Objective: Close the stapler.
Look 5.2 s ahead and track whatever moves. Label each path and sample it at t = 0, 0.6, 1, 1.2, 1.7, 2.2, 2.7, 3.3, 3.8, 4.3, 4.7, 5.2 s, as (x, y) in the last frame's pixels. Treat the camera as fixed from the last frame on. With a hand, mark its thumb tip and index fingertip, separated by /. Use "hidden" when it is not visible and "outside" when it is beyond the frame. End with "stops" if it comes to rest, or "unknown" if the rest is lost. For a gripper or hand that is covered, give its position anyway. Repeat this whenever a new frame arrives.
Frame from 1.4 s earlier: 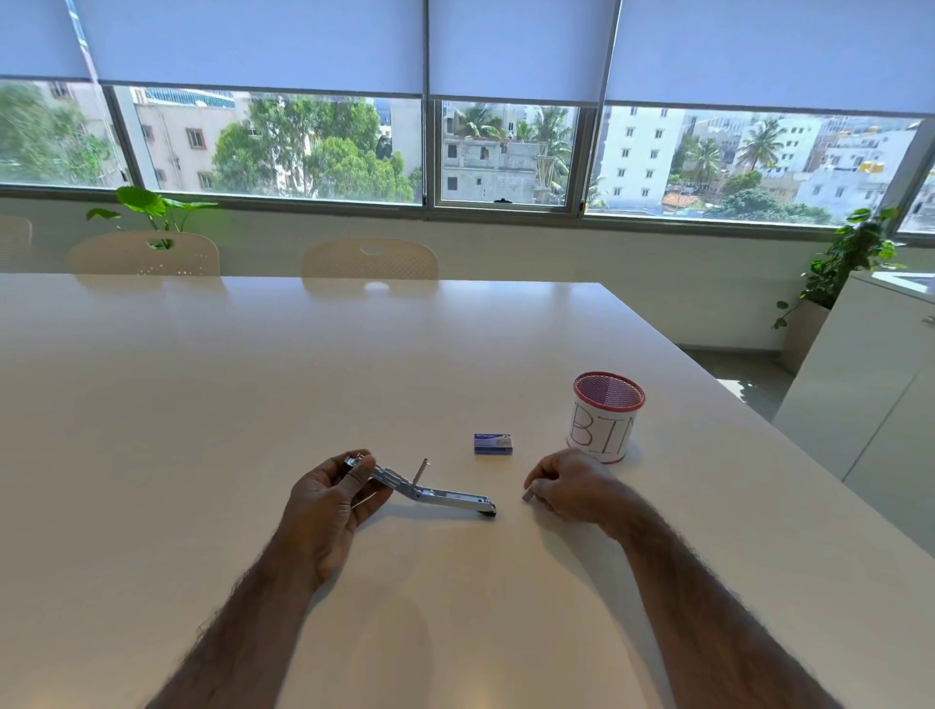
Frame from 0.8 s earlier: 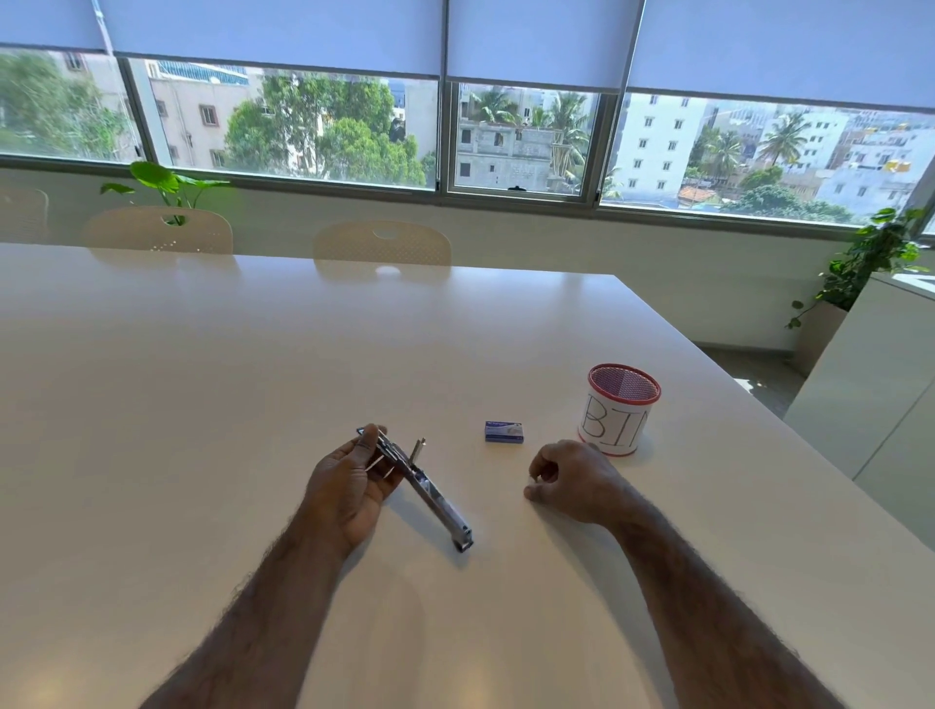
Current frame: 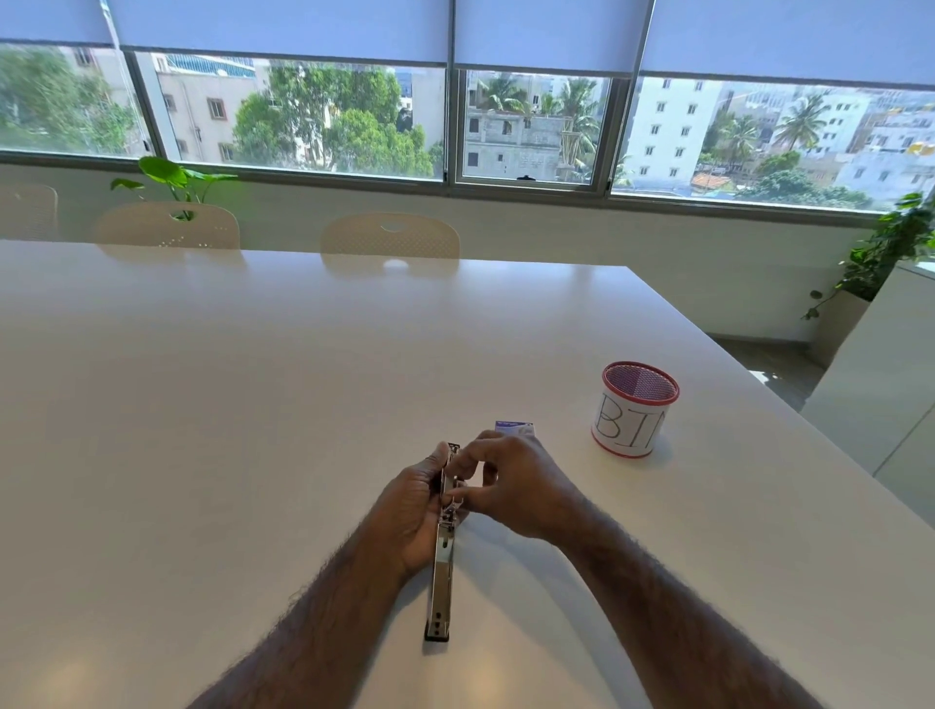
metal stapler: (446, 526) (445, 528) (438, 526) (435, 524) (435, 522) (446, 528) (408, 505) (468, 477) (491, 483) (490, 475) (482, 471) (464, 478)
left hand: (450, 443)/(471, 458) (452, 446)/(469, 460) (459, 460)/(473, 463) (453, 461)/(463, 464) (444, 446)/(462, 467) (453, 449)/(470, 464) (412, 439)/(429, 447) (461, 436)/(491, 456) (490, 483)/(487, 506) (504, 482)/(485, 491) (497, 475)/(479, 484) (455, 472)/(457, 462)
right hand: (446, 494)/(445, 472) (448, 493)/(448, 470) (453, 484)/(444, 478) (452, 475)/(448, 467) (465, 468)/(459, 463) (462, 487)/(463, 475) (414, 566)/(394, 529) (499, 419)/(461, 443) (506, 438)/(457, 471) (501, 441)/(456, 468) (499, 435)/(455, 472) (474, 468)/(467, 479)

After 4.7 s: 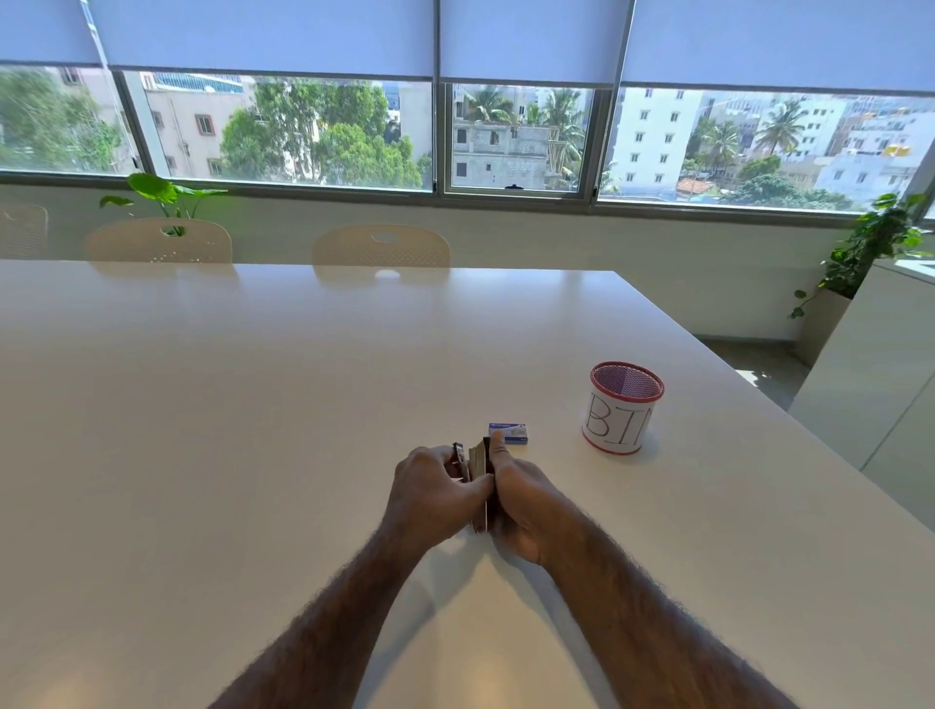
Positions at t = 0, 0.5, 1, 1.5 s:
metal stapler: (476, 471) (460, 478) (465, 490) (485, 491)
left hand: (491, 474)/(474, 483) (451, 472)/(452, 463) (461, 485)/(449, 456) (459, 424)/(438, 405)
right hand: (492, 436)/(451, 473) (469, 468)/(463, 479) (471, 471)/(469, 476) (465, 400)/(475, 404)

